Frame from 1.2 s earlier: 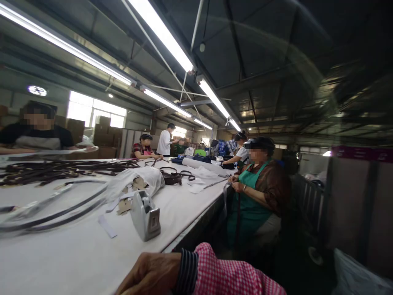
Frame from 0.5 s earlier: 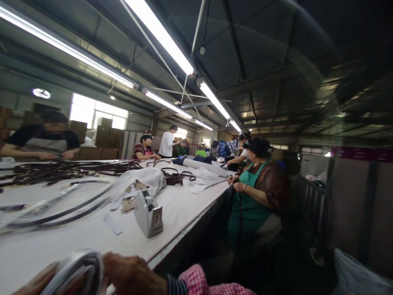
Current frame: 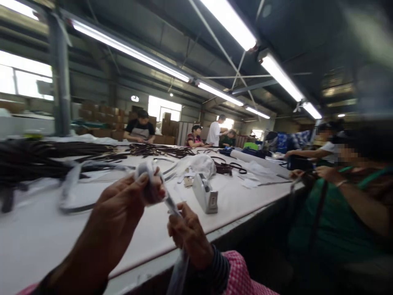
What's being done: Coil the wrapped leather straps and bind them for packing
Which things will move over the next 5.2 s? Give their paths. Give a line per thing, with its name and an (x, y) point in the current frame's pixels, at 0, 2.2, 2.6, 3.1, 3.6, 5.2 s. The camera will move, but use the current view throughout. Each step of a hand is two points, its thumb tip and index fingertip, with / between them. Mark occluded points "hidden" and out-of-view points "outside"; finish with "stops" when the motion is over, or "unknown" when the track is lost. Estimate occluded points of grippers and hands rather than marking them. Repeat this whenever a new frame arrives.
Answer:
plastic-wrapped leather strap: (150, 184) (140, 216) (135, 211) (132, 225) (137, 216) (117, 206)
right hand: (170, 215)/(172, 218) (149, 208)/(141, 215) (144, 215)/(143, 213) (141, 233)/(137, 216) (136, 227)/(139, 222) (182, 195)/(181, 197)

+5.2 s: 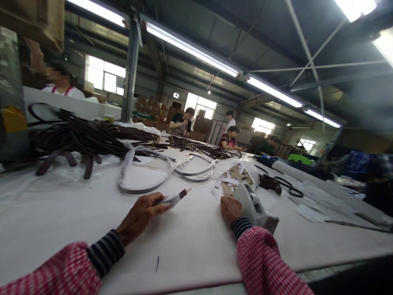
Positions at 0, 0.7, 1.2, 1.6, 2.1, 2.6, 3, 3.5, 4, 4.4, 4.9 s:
plastic-wrapped leather strap: (167, 201) (165, 205) (165, 206) (166, 206) (164, 201) (168, 206) (165, 204) (169, 204) (162, 201) (171, 203) (169, 212)
brown and white cardboard strip: (217, 195) (194, 202) (176, 212) (179, 211) (180, 214) (181, 216) (179, 215) (175, 213) (171, 211) (167, 193) (167, 204)
left hand: (170, 202)/(164, 210) (166, 194)/(170, 198) (164, 192)/(170, 195) (165, 194)/(168, 198) (166, 191)/(167, 196) (172, 196)/(171, 201) (171, 195)/(169, 199) (173, 200)/(173, 205) (169, 193)/(167, 200) (172, 205)/(169, 208) (169, 219)/(169, 222)
right hand: (223, 204)/(221, 206) (202, 208)/(202, 212) (184, 217)/(191, 225) (186, 219)/(195, 226) (180, 215)/(187, 222) (178, 212)/(185, 220) (175, 208)/(181, 218) (174, 210)/(179, 221) (183, 220)/(172, 215) (179, 214)/(173, 218) (174, 222)/(169, 229)

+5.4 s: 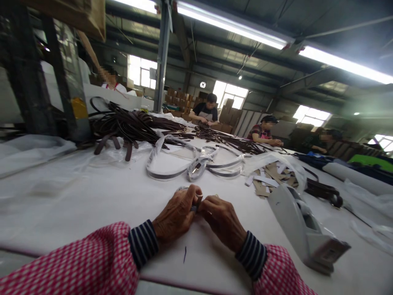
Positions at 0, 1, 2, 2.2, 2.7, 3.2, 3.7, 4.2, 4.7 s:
plastic-wrapped leather strap: (195, 202) (196, 201) (191, 196) (193, 200) (193, 204) (194, 203) (193, 203) (192, 200) (193, 196)
brown and white cardboard strip: (198, 202) hidden hidden hidden (199, 211) (196, 220) (199, 213) hidden hidden
left hand: (191, 213)/(200, 198) (194, 215)/(196, 212) (197, 208)/(193, 211) (195, 211)/(192, 212) (191, 216)/(192, 213) (191, 215)/(193, 211) (192, 214)/(193, 213) (196, 215)/(193, 214) (196, 212)/(195, 214)
right hand: (200, 208)/(200, 216) (196, 212)/(201, 212) (201, 212)/(194, 211) (201, 220)/(198, 220) (208, 221)/(196, 220) (201, 219)/(196, 221) (199, 218)/(197, 217) (197, 211)/(197, 215) (199, 209)/(195, 209)

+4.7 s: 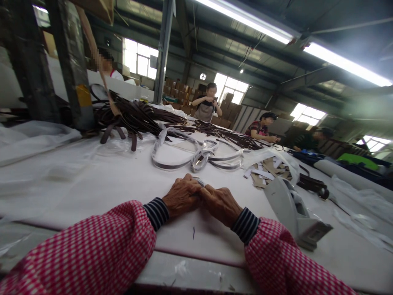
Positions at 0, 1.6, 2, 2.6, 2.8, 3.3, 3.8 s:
plastic-wrapped leather strap: (198, 184) (199, 189) (206, 191) (238, 202) (239, 201) (233, 196) (234, 193)
brown and white cardboard strip: hidden (200, 197) (208, 190) (242, 202) (243, 201) (236, 195) (237, 192)
left hand: (202, 198)/(201, 200) (198, 199)/(195, 202) (212, 193)/(205, 189) (241, 207)/(235, 205) (241, 205)/(234, 204) (237, 198)/(229, 198) (241, 197)/(232, 197)
right hand: (204, 196)/(201, 196) (210, 209)/(208, 204) (337, 222)/(333, 222) (330, 219)/(329, 220) (340, 219)/(341, 224) (330, 236)/(334, 246) (291, 223)/(288, 232)

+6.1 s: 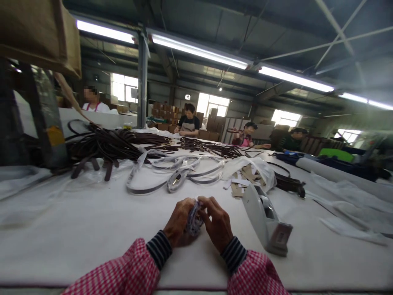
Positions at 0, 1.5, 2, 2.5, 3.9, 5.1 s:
plastic-wrapped leather strap: (177, 179) (177, 179) (177, 179) (184, 180) outside outside
left hand: (195, 200)/(194, 211) (137, 213)/(138, 205) (174, 184)/(171, 185) (181, 196)/(186, 196) (193, 270)/(186, 233) (193, 240)/(188, 235)
right hand: (202, 209)/(199, 200) (186, 222)/(187, 231) (187, 223)/(187, 229) (190, 222)/(190, 226) (227, 291)/(220, 273) outside

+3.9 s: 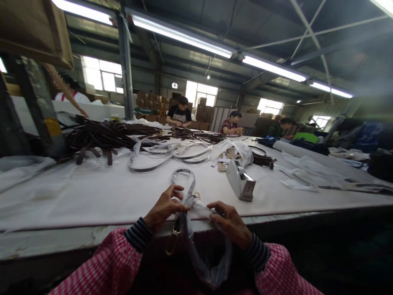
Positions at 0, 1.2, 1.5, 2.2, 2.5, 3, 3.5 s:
plastic-wrapped leather strap: (192, 213) (255, 216) (256, 226) (251, 242) (249, 229) (247, 238) (234, 202)
left hand: (189, 206)/(183, 190) (188, 183)/(185, 184) (221, 202)/(213, 206) (233, 227)/(213, 231) (215, 214)/(203, 225) (219, 238)/(213, 250) (210, 229)/(210, 245)
right hand: (211, 213)/(207, 209) (317, 249)/(309, 244) (305, 266)/(291, 243) (237, 228)/(243, 252) (247, 220)/(265, 242) (241, 244)/(239, 231) (237, 195)/(229, 193)

